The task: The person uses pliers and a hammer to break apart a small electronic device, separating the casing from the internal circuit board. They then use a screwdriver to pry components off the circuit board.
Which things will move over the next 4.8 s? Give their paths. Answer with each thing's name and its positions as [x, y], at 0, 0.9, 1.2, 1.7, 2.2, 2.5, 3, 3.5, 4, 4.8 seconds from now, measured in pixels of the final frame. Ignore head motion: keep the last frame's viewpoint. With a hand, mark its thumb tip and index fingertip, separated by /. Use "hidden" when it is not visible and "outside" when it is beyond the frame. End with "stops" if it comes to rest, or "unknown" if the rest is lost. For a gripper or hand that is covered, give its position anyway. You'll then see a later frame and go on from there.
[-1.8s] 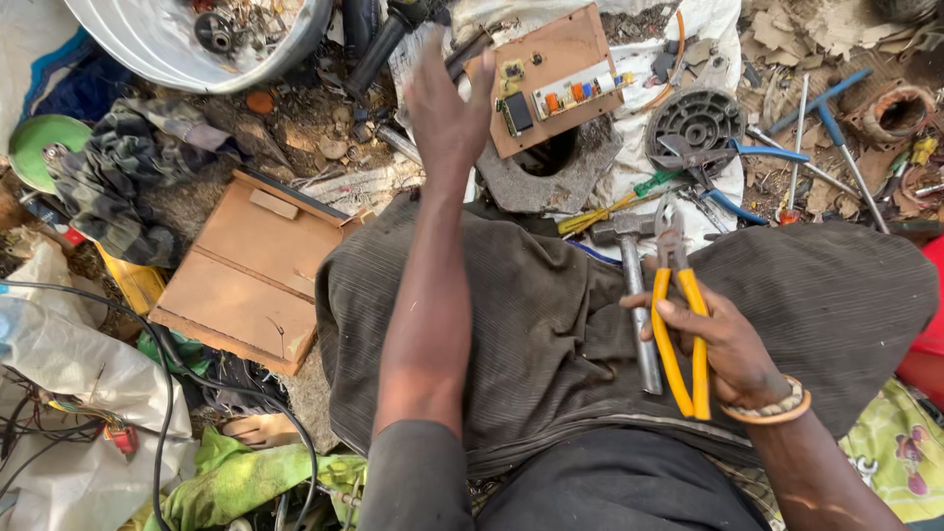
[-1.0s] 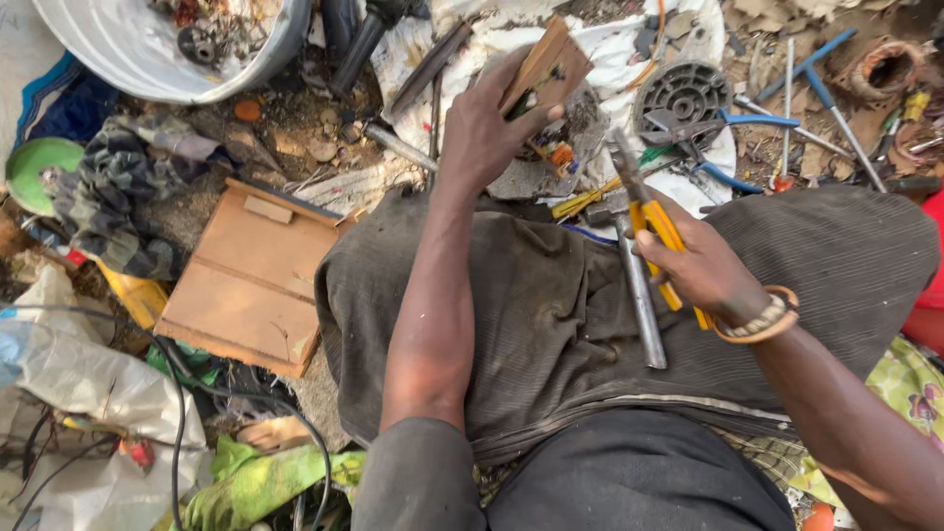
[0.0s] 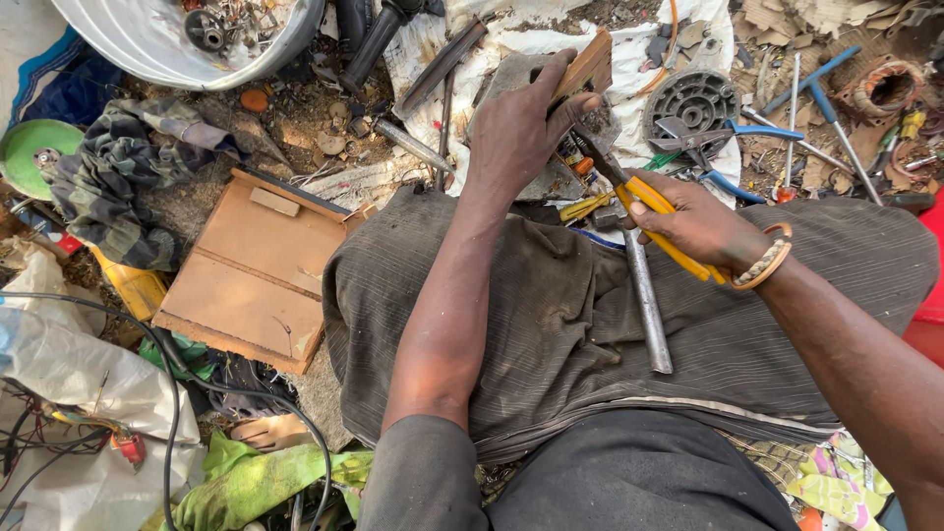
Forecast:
yellow-handled pliers: [643, 204] [646, 196] [646, 195] [642, 192] [640, 184] [648, 192] [643, 187] [655, 168] [647, 175] [647, 195]
left hand: [594, 107]/[568, 50] [595, 106]/[566, 52] [593, 107]/[565, 54] [591, 104]/[566, 54] [593, 108]/[563, 60] [586, 106]/[552, 65] [593, 104]/[560, 58] [591, 107]/[556, 61] [593, 97]/[562, 53] [583, 102]/[541, 121]
right hand: [631, 209]/[626, 174] [629, 208]/[624, 175] [637, 197]/[623, 201] [633, 196]/[621, 203] [629, 203]/[633, 154] [639, 193]/[634, 209] [638, 204]/[638, 155] [662, 192]/[640, 133] [642, 199]/[639, 147] [632, 189]/[626, 208]

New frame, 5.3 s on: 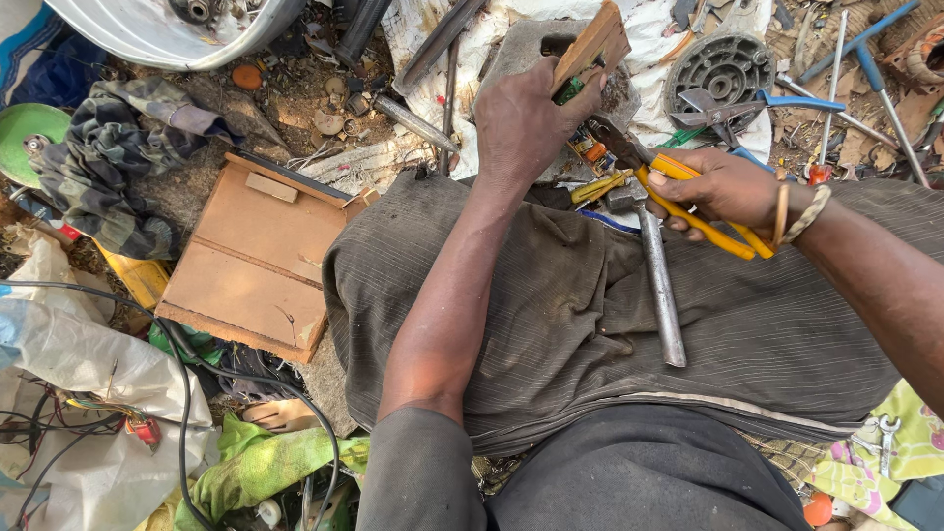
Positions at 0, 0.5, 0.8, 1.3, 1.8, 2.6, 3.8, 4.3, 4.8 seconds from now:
brown and black casing panel: [590, 49] [584, 50] [577, 48] [588, 40] [585, 49] [564, 106] [573, 75] [547, 115] [468, 88]
yellow-handled pliers: [671, 184] [671, 161] [779, 121] [790, 120] stops
metal hammer: [656, 271] [656, 271] [656, 271] [656, 271] [656, 271] [656, 271] [656, 271] [656, 271] [655, 245]
green circuit board with heatsink: [590, 148] [595, 144] [589, 129] [590, 123] [584, 127] [587, 126] hidden hidden hidden
left hand: [602, 84]/[557, 98] [589, 78]/[555, 101] [580, 67]/[541, 93] [562, 41]/[538, 86] [565, 51]/[539, 76] [601, 145]/[586, 38] [558, 57]/[541, 61] [515, 75]/[508, 94] [416, 102]/[376, 112]
right hand: [646, 180]/[652, 199] [670, 176]/[654, 115] [777, 139]/[783, 90] [742, 154]/[761, 157] [667, 172]/[673, 171] [644, 119]/[614, 102] [695, 155]/[706, 137] [639, 222]/[686, 195] [636, 230]/[633, 236]

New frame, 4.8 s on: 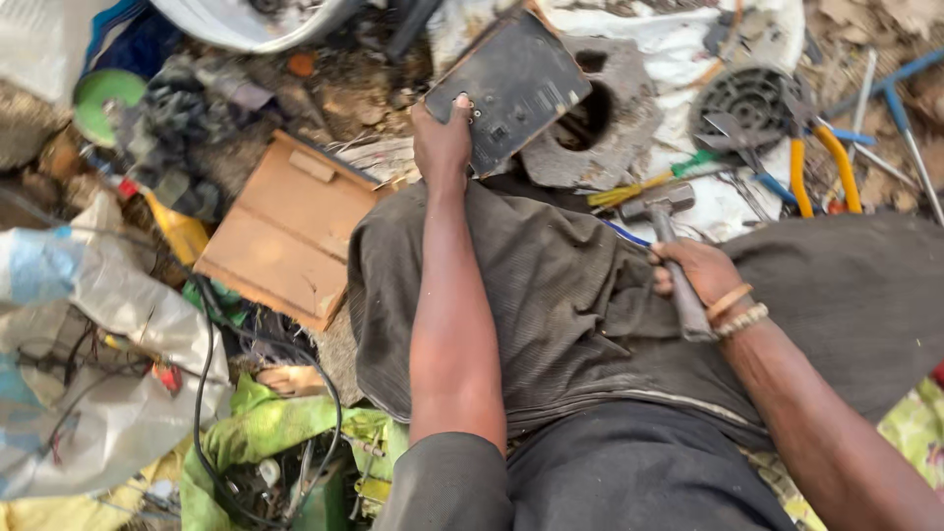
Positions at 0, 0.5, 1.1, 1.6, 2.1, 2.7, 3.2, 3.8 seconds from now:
brown and black casing panel: [509, 91] [486, 99] [484, 111] [492, 108] [494, 108] [493, 98] [510, 70] [537, 84]
metal hammer: [674, 261] [642, 106] outside outside outside [564, 23] [625, 192] [636, 171]
left hand: [458, 99]/[420, 105] [446, 108]/[411, 109] [444, 113]/[413, 119] [449, 103]/[417, 110] [455, 105]/[427, 116] [456, 109]/[429, 117] [529, 128]/[536, 128] [505, 61]/[464, 62]
right hand: [656, 246]/[653, 252] [646, 170]/[694, 100] [641, 45]/[669, 7] [645, 21]/outside outside [585, 20]/[577, 42] [631, 207]/[638, 230] [635, 204]/[642, 226]

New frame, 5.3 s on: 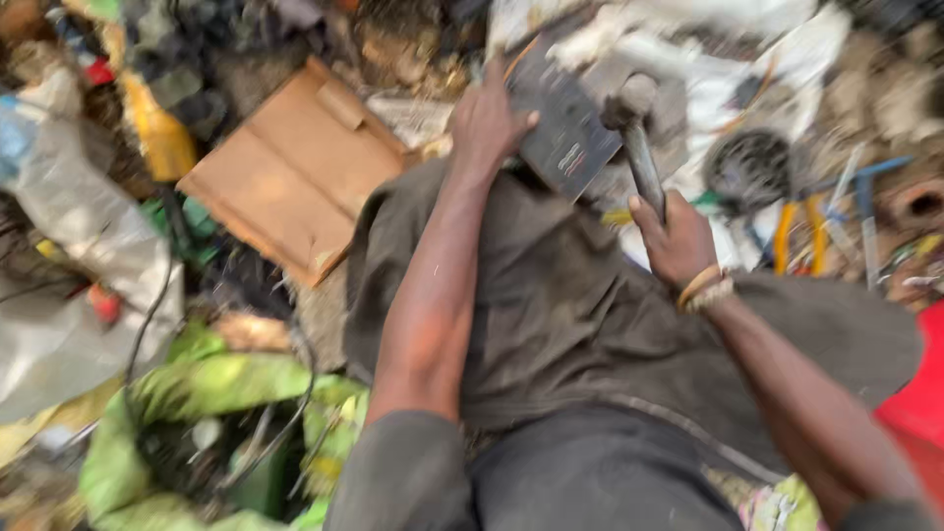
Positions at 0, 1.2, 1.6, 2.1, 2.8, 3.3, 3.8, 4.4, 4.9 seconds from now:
brown and black casing panel: [558, 125] [575, 142] [577, 129] [645, 101] [635, 171] [672, 121] [635, 153] [637, 129] [647, 128]
metal hammer: [642, 165] [873, 152] [680, 234] [651, 317] [637, 320] stops
green circuit board with heatsink: hidden hidden hidden hidden [758, 208] [763, 177] [749, 169] [729, 185] [733, 181]
small black connector board: hidden hidden hidden hidden [652, 227] [656, 199] [659, 173] hidden hidden
left hand: [543, 120]/[506, 73] [537, 122]/[511, 73] [545, 115]/[508, 64] [592, 65]/[585, 46] [648, 169]/[629, 154] [722, 113]/[696, 110] [673, 110]/[672, 104] [671, 163]/[677, 110] [654, 158]/[649, 109]
right hand: [635, 203]/[653, 219] [685, 204]/[702, 214] [673, 276]/[679, 297] [726, 295]/[723, 268] [728, 238]/[773, 212] [767, 120]/[753, 141] [773, 103]/[759, 136] [680, 198]/[694, 150] [690, 183]/[690, 151]

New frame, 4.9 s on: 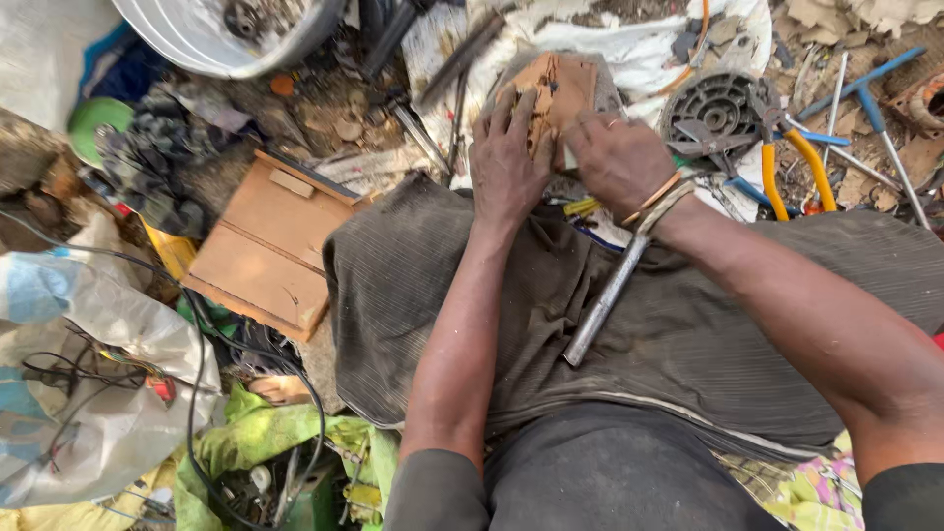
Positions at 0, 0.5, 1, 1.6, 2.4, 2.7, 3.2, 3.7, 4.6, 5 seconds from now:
brown and black casing panel: [555, 100] [556, 110] [553, 105] [548, 102] [585, 108] [561, 134] [559, 106] [555, 110] [527, 113] [526, 116]
metal hammer: [612, 288] [612, 288] [612, 288] [612, 288] [612, 288] [612, 288] [612, 288] [612, 288] [646, 260] [606, 165]
green circuit board with heatsink: [596, 138] [605, 131] [641, 127] [662, 88] stops
small black connector board: hidden hidden hidden [492, 105] [580, 122] [565, 161] [594, 154] hidden hidden hidden
left hand: [550, 132]/[527, 88] [546, 130]/[530, 84] [536, 126]/[532, 81] [458, 100]/[453, 109] [541, 131]/[528, 90] [511, 111]/[514, 87] [559, 132]/[555, 129] [526, 125]/[512, 114] [505, 133]/[488, 126] [501, 132]/[483, 124]
right hand: [589, 146]/[576, 116] [597, 166]/[610, 117] [640, 98]/[649, 100] [771, 84]/[831, 43] [554, 183]/[609, 102] [551, 201]/[566, 135] [558, 170]/[582, 125] [641, 103]/[620, 108] [625, 276]/[642, 240] [573, 199]/[585, 175]

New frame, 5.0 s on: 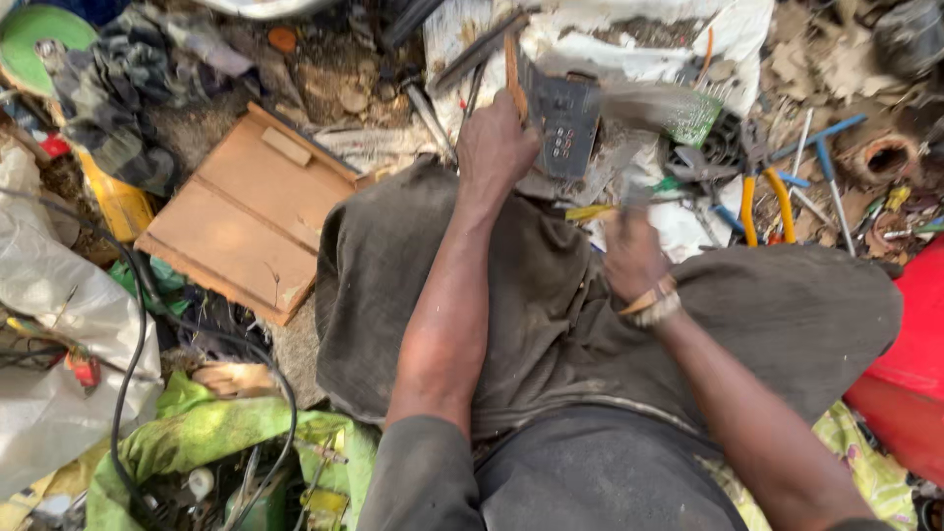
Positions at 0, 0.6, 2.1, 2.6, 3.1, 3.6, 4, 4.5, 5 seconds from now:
brown and black casing panel: [553, 118] [513, 59] [227, 219] stops
metal hammer: [637, 174] [660, 273] [624, 298] stops
green circuit board with heatsink: [687, 115] [687, 115] [687, 115] [687, 115] [687, 115] [687, 115] [687, 115] [706, 120] [670, 148]
small black connector board: hidden hidden hidden [584, 163] [576, 203] hidden hidden hidden hidden
left hand: [527, 130]/[508, 121] [487, 84]/[480, 81] [277, 222]/[219, 211] [607, 185]/[594, 134] [608, 221]/[607, 177] [560, 130]/[537, 75] [496, 54]/[489, 26] [505, 51]/[490, 35] [568, 118]/[560, 101]
right hand: [600, 204]/[612, 182] [645, 279]/[639, 274] [563, 132]/[563, 135] [608, 172]/[606, 160] [618, 203]/[607, 186] [922, 224]/outside [779, 223]/[790, 212] [716, 128]/[763, 102] [675, 154]/[711, 140]

